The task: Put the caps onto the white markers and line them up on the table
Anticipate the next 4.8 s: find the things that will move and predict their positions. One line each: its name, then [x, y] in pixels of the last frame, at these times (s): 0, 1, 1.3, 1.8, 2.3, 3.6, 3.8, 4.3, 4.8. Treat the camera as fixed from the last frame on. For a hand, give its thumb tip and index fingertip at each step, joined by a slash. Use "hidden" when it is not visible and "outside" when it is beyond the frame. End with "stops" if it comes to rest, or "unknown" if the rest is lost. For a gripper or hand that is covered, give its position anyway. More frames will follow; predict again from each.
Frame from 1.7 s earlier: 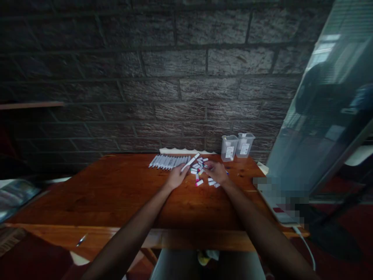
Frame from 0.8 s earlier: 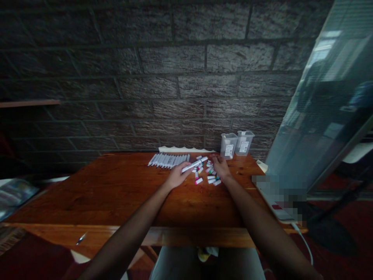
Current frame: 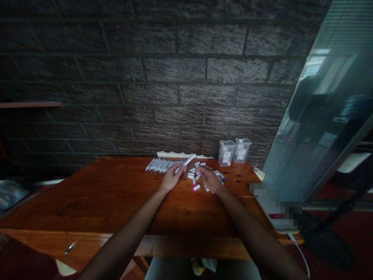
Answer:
white marker: [187, 163] [187, 177] [189, 177] [191, 171] [194, 171] [214, 167] [217, 166] [224, 168] [217, 168]
left hand: [185, 167]/[185, 169] [179, 163]/[184, 164] [176, 160]/[184, 163] [169, 158]/[178, 162] [183, 164]/[185, 166] [179, 161]/[182, 162] stops
right hand: [203, 174]/[195, 172] [198, 172]/[195, 172] [193, 179]/[190, 177] [194, 176]/[193, 176] [195, 174]/[194, 175] unknown

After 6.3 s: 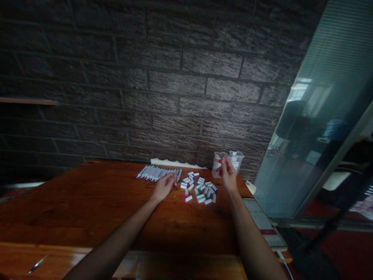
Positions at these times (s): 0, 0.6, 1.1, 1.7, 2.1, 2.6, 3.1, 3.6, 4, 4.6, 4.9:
white marker with pink tips: [179, 175] [179, 175] [179, 175] [179, 175] [176, 176] [175, 201] [178, 185] [177, 180] [175, 178] [179, 178] [180, 178]
white cap with pink end: [188, 198] [188, 198] [188, 198] [188, 198] [188, 198] [188, 198] [188, 198] [190, 198] [190, 194] [198, 183] [195, 183]
left hand: [177, 177]/[178, 178] [177, 177]/[179, 180] [178, 182]/[179, 183] [182, 188]/[183, 180] [181, 185]/[180, 188] [182, 193]/[181, 194] [178, 178]/[179, 177] [176, 177]/[177, 174] [173, 174]/[173, 172] [176, 176]/[172, 176] [176, 176]/[173, 176]
right hand: [222, 161]/[223, 154] [219, 164]/[215, 163] [205, 184]/[204, 184] [201, 185]/[200, 186] [202, 181]/[202, 188] [203, 180]/[204, 188] [193, 192]/[193, 189] [191, 199]/[191, 199] [192, 196]/[188, 194] [197, 185]/[198, 183] [196, 186]/[198, 184]

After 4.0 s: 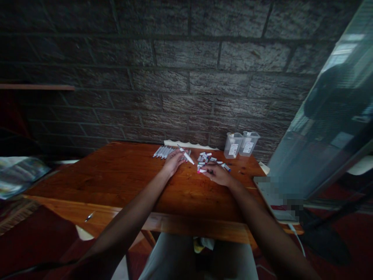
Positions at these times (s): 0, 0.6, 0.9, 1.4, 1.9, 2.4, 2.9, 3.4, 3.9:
white marker with pink tips: [187, 156] [192, 156] [192, 156] [194, 156] [192, 156] [187, 153] [189, 156] [194, 161] [194, 163]
white cap with pink end: [202, 171] [210, 161] [207, 161] [205, 162] [201, 163] [195, 159] [189, 164] hidden hidden
white cap with pink end: [199, 170] [199, 170] [199, 170] [199, 170] [199, 170] [199, 170] [207, 170] [211, 157] [211, 159]
left hand: [185, 152]/[185, 151] [188, 154]/[185, 154] [188, 154]/[185, 155] [188, 155]/[185, 155] [192, 157]/[193, 154] [189, 154]/[188, 151] [192, 160]/[192, 155] [197, 166]/[199, 160] [196, 166]/[198, 165]
right hand: [204, 173]/[200, 171] [209, 164]/[209, 161] [208, 164]/[209, 162] [207, 166]/[207, 162] [206, 166]/[203, 162] [204, 167]/[200, 163] [205, 172]/[203, 172] [211, 160]/[210, 155] [212, 161]/[210, 157]

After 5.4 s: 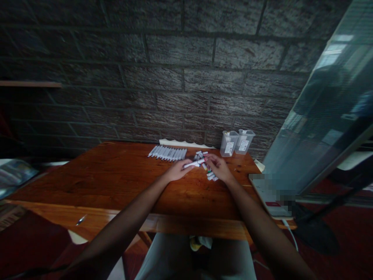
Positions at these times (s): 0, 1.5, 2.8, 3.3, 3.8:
white marker with pink tips: [194, 163] [184, 159] [176, 159] [177, 161] [177, 156]
white cap with pink end: [202, 161] [185, 149] [174, 151] [177, 154] [177, 147]
left hand: [195, 167]/[195, 167] [184, 152]/[187, 163] [168, 143]/[175, 160] [176, 144]/[175, 160] [183, 151]/[178, 162]
right hand: [206, 160]/[202, 157] [203, 165]/[203, 170] stops

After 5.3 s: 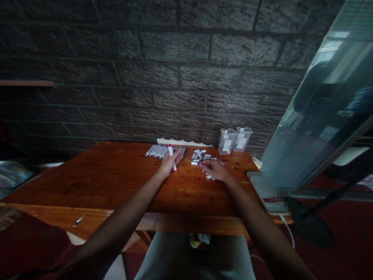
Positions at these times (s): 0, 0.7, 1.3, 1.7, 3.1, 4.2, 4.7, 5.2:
white marker with pink tips: [173, 158] [173, 158] [174, 155] [176, 154] [181, 152] [177, 158] stops
white cap with pink end: [170, 150] [172, 150] [174, 146] [174, 145] [183, 144] [175, 153] [175, 151] [179, 148]

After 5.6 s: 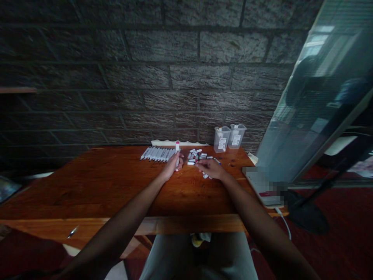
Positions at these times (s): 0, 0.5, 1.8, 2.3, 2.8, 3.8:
white cap with pink end: [177, 146] [184, 147] [178, 200] stops
left hand: [179, 152]/[183, 157] [184, 155]/[185, 160] [188, 159]/[184, 167] [185, 157]/[183, 168] [177, 151]/[178, 162] [178, 151]/[177, 161]

